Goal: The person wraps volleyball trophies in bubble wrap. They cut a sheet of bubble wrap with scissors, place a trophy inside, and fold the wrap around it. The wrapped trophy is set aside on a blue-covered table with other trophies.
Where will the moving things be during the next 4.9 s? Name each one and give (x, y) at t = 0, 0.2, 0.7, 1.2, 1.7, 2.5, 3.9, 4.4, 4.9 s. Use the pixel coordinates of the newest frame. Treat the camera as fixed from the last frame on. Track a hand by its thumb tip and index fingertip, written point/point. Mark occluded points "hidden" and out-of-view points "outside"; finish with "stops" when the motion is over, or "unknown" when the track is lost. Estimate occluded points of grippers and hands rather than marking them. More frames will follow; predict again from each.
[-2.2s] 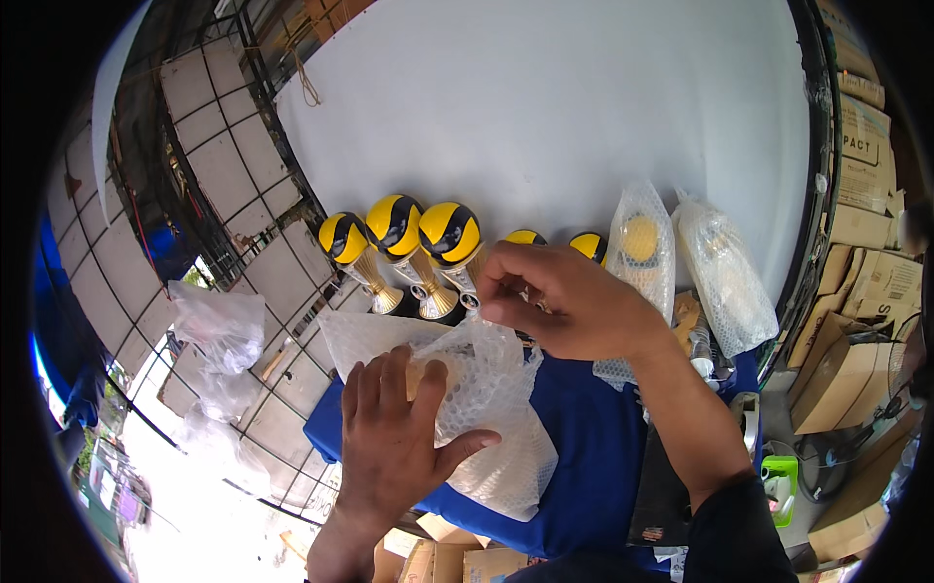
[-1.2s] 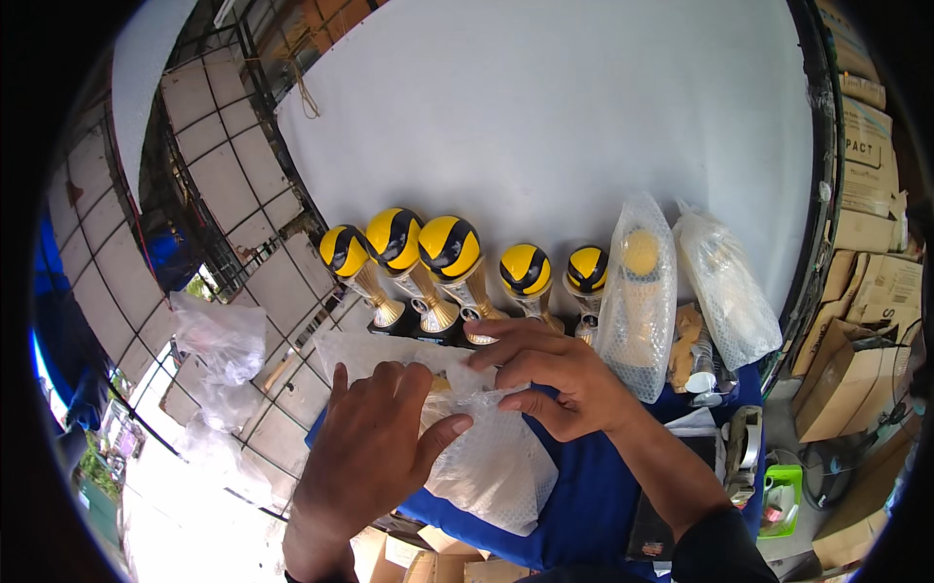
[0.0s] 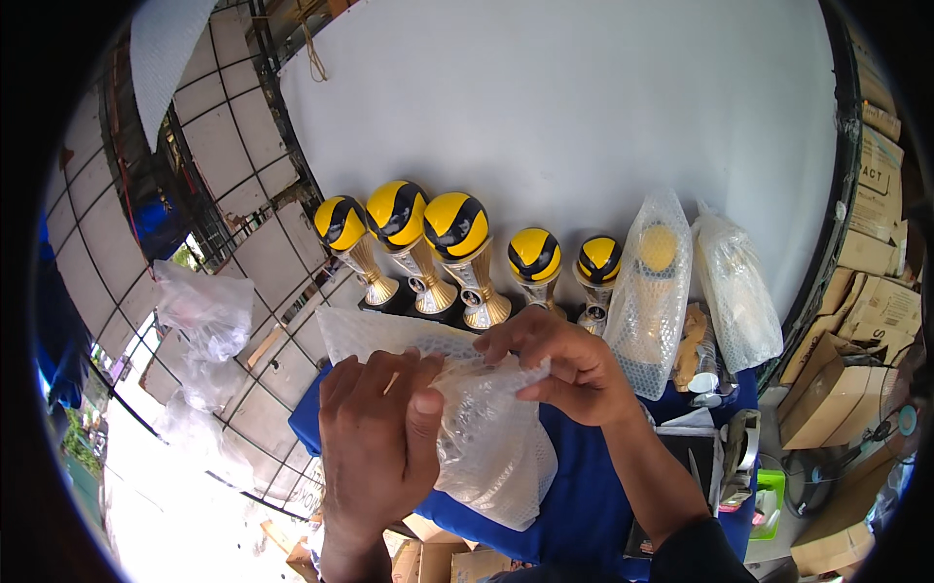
large bubble-wrapped volleyball trophy: (470, 430) (471, 426) (478, 421) (483, 427) (493, 421) (502, 425) (438, 427) (448, 430) (446, 417)
left hand: (442, 381)/(433, 370) (456, 401)/(439, 356) (447, 425)/(452, 385) (461, 423)/(445, 378) (529, 442)/(449, 382) (483, 374)/(453, 364) (408, 360)/(396, 327) (455, 388)/(404, 332) (461, 399)/(440, 354)
right hand: (513, 409)/(518, 374) (531, 445)/(541, 400) (521, 336)/(514, 348) (496, 371)/(506, 349) (547, 361)/(504, 340) (494, 364)/(479, 315) (473, 373)/(443, 356) (455, 377)/(449, 369) (458, 370)/(454, 358)

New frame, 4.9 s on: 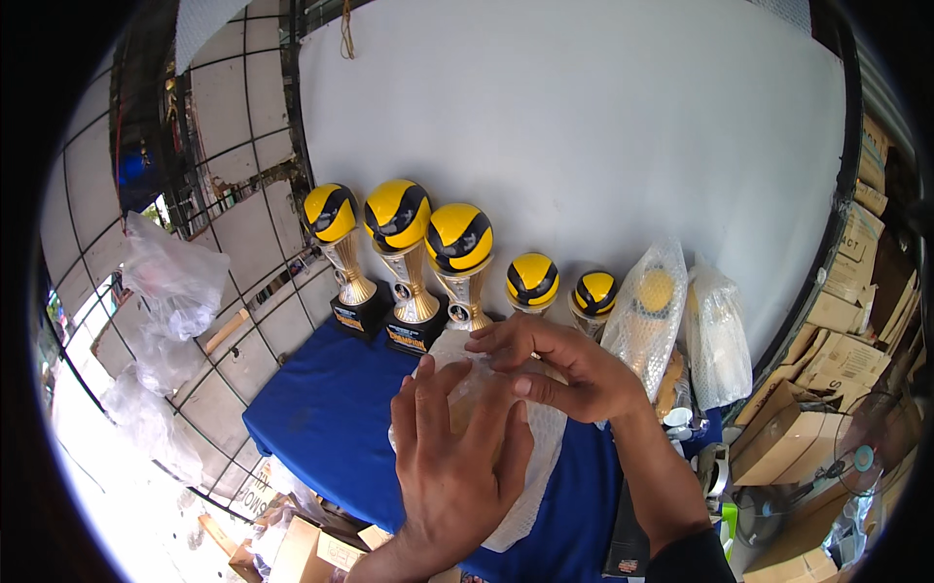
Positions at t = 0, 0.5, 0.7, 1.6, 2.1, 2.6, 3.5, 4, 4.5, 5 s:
large bubble-wrapped volleyball trophy: (496, 434) (533, 431) (532, 435) (531, 429) (519, 427) (519, 430) (522, 436) (497, 437) (496, 448) (509, 442)
strip of clear tape: hidden hidden hidden hidden (704, 532) (710, 534) (499, 312) (477, 336) (466, 339) (475, 343)
left hand: (515, 416)/(503, 369) (507, 385)/(514, 346) (496, 380)/(503, 345) (484, 383)/(488, 349) (463, 381)/(468, 347) (462, 380)/(464, 343) (521, 406)/(528, 368) (539, 404)/(539, 365) stops
right hand: (509, 386)/(506, 374) (512, 363)/(504, 321) (526, 375)/(522, 319) (729, 489)/(723, 496) (713, 541)/(710, 544) (709, 537)/(704, 539) (501, 318)/(517, 332) (470, 331)/(498, 338) (456, 334)/(485, 340) (486, 348)/(533, 336)

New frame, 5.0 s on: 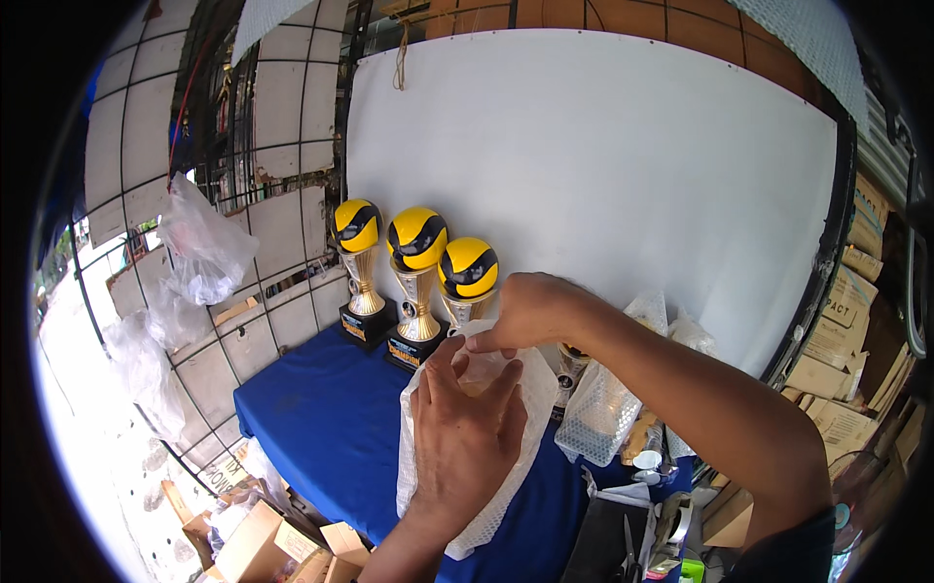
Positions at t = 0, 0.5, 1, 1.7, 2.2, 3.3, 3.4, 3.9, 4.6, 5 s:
large bubble-wrapped volleyball trophy: (479, 430) (493, 437) (497, 439) (496, 436) (498, 438) (453, 410) (457, 419) (504, 439) (589, 485) (590, 542)
strip of clear tape: (464, 344) (477, 346) (485, 358) hidden hidden hidden hidden hidden hidden hidden
left hand: (511, 396)/(515, 363) (499, 391)/(503, 364) (493, 383)/(481, 344) (484, 381)/(474, 346) (492, 381)/(470, 344) (461, 365)/(458, 347) (481, 367)/(468, 351) (415, 434)/(423, 448) (444, 487)/(444, 501) (437, 497)/(450, 526)
right hand: (472, 349)/(514, 348) (478, 350)/(514, 361) (488, 355)/(523, 381) (493, 361)/(512, 323) (510, 382)/(486, 359) (526, 412)/(555, 359) (529, 406)/(570, 354) (586, 484)/(628, 445) (571, 537)/(561, 512) (592, 549)/(582, 527)

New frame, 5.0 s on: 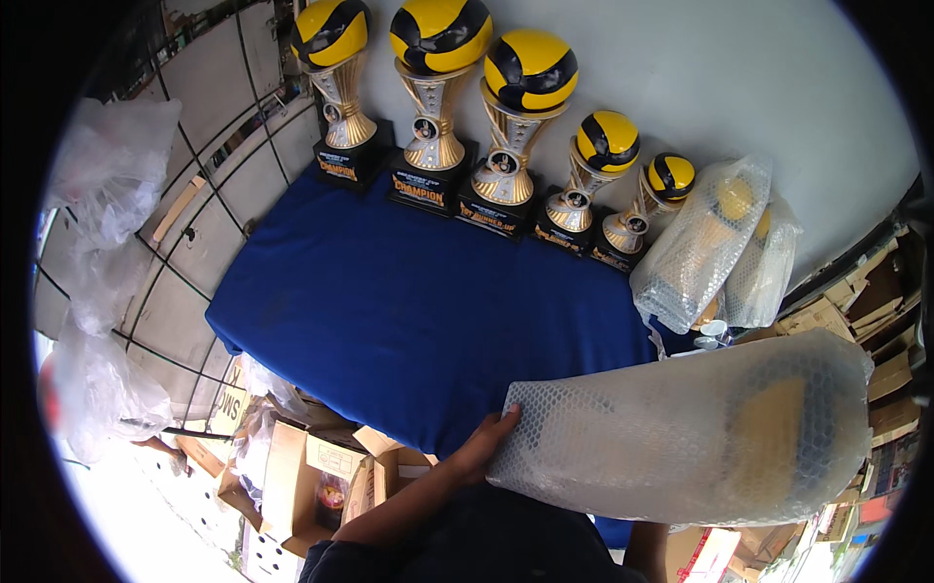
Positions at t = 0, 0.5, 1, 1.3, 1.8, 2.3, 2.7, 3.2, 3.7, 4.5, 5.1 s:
large bubble-wrapped volleyball trophy: (686, 434) (644, 430) (450, 425) (436, 452) (454, 417) (473, 428) (462, 431) (400, 463) (328, 430) (282, 349) (252, 265)
left hand: (518, 399)/(521, 419) (416, 401)/(460, 410) (280, 464)/(304, 437) (312, 503)/(315, 478) (316, 493)/(340, 471) (342, 512)/(359, 479) (346, 522)/(360, 472) (334, 540)/(352, 509) (318, 518)/(331, 496) (268, 443)/(271, 426) (213, 347)/(222, 333)
right hand: (679, 436)/(661, 407) (633, 383)/(607, 363) (608, 362)/(579, 346) (588, 348)/(559, 337) (573, 331)/(542, 326) (578, 337)/(546, 333) (578, 336)/(544, 331) (524, 305)/(487, 304) (432, 255)/(382, 267) (367, 215)/(345, 224) (353, 279)/(356, 279)

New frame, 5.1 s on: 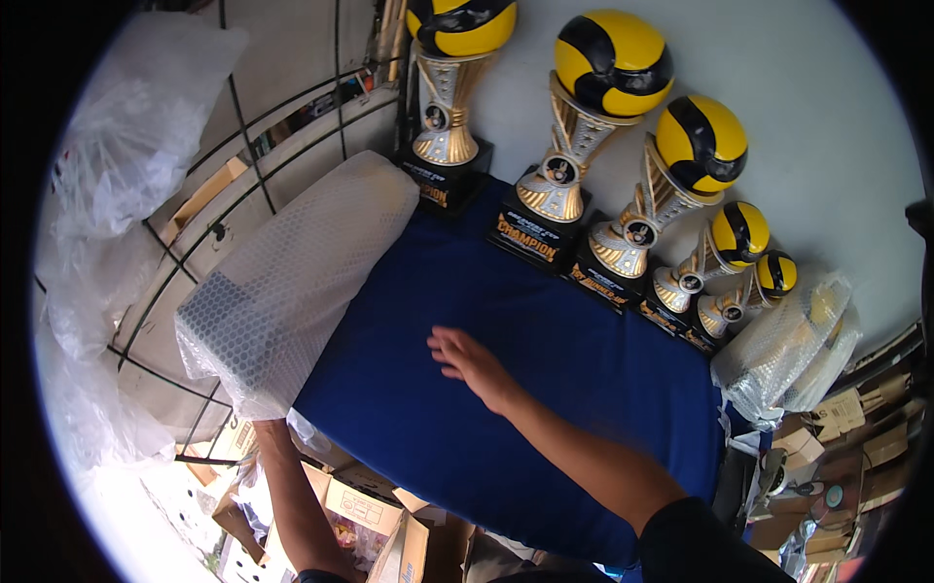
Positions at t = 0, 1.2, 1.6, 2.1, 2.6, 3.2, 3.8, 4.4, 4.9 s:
large bubble-wrapped volleyball trophy: (292, 284) (317, 261) stops
small bubble-wrapped volleyball trophy: (781, 347) (781, 347) (775, 324) (788, 344) (720, 488) (794, 516) (841, 528) (843, 524) (830, 525)
left hand: (228, 374)/(240, 356) (448, 383)/(476, 383) (689, 340)/(695, 357) (687, 385)/(695, 378) (635, 509)/(628, 499) (798, 514)/(816, 441) (797, 535)/(817, 500) (797, 515)/(821, 443) (804, 498)/(822, 449)
right hand: (443, 338)/(435, 330) (780, 427)/(783, 415) (778, 340)/(777, 331) (776, 388)/(775, 356) (692, 535)/(706, 495) (709, 534)/(746, 485) (799, 530)/(815, 513) (827, 504)/(856, 479) (847, 454)/(848, 442)

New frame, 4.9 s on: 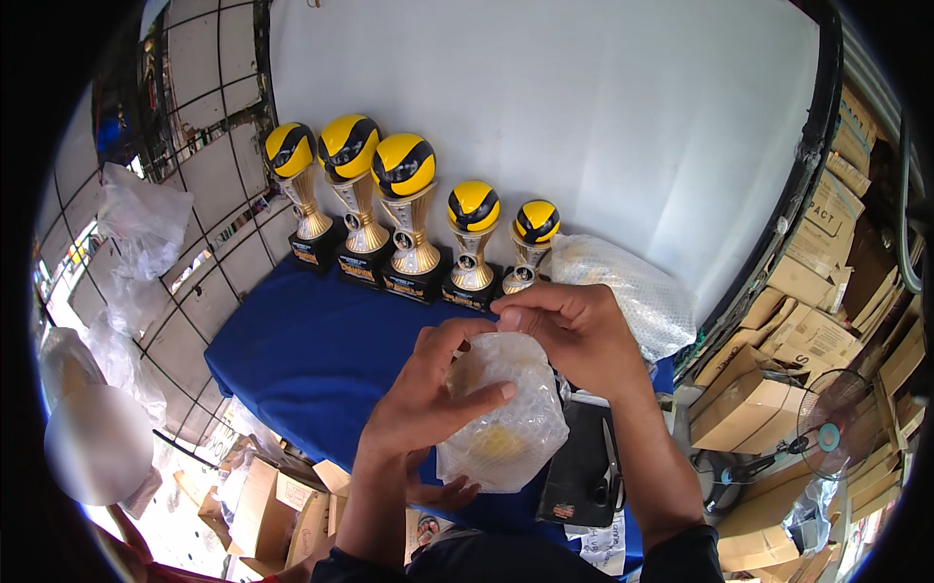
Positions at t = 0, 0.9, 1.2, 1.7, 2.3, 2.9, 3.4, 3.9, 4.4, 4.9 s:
small bubble-wrapped volleyball trophy: (501, 412) (486, 410) (479, 406) (420, 422) (172, 443) (172, 443) hidden hidden hidden hidden
gold trophy with yellow-black volleyball: (304, 195) (304, 195) (304, 195) (304, 195) (304, 195) (304, 195) (302, 197) (257, 216) (232, 293) (221, 260)
left hand: (508, 394)/(491, 327) (479, 383)/(491, 368) (465, 370)/(482, 358) (343, 436)/(344, 395) (350, 449)/(338, 436) (328, 332)/(320, 330) (316, 195)/(283, 195) (267, 220)/(249, 216) (220, 284)/(211, 286) (225, 296)/(206, 292)
right hand: (507, 317)/(501, 302) (499, 432)/(485, 415) (492, 477)/(482, 438) (550, 494)/(545, 473) (511, 485)/(510, 466) (422, 464)/(445, 423) (425, 484)/(456, 439) (420, 476)/(446, 433) (409, 462)/(434, 420) (578, 494)/(606, 471)

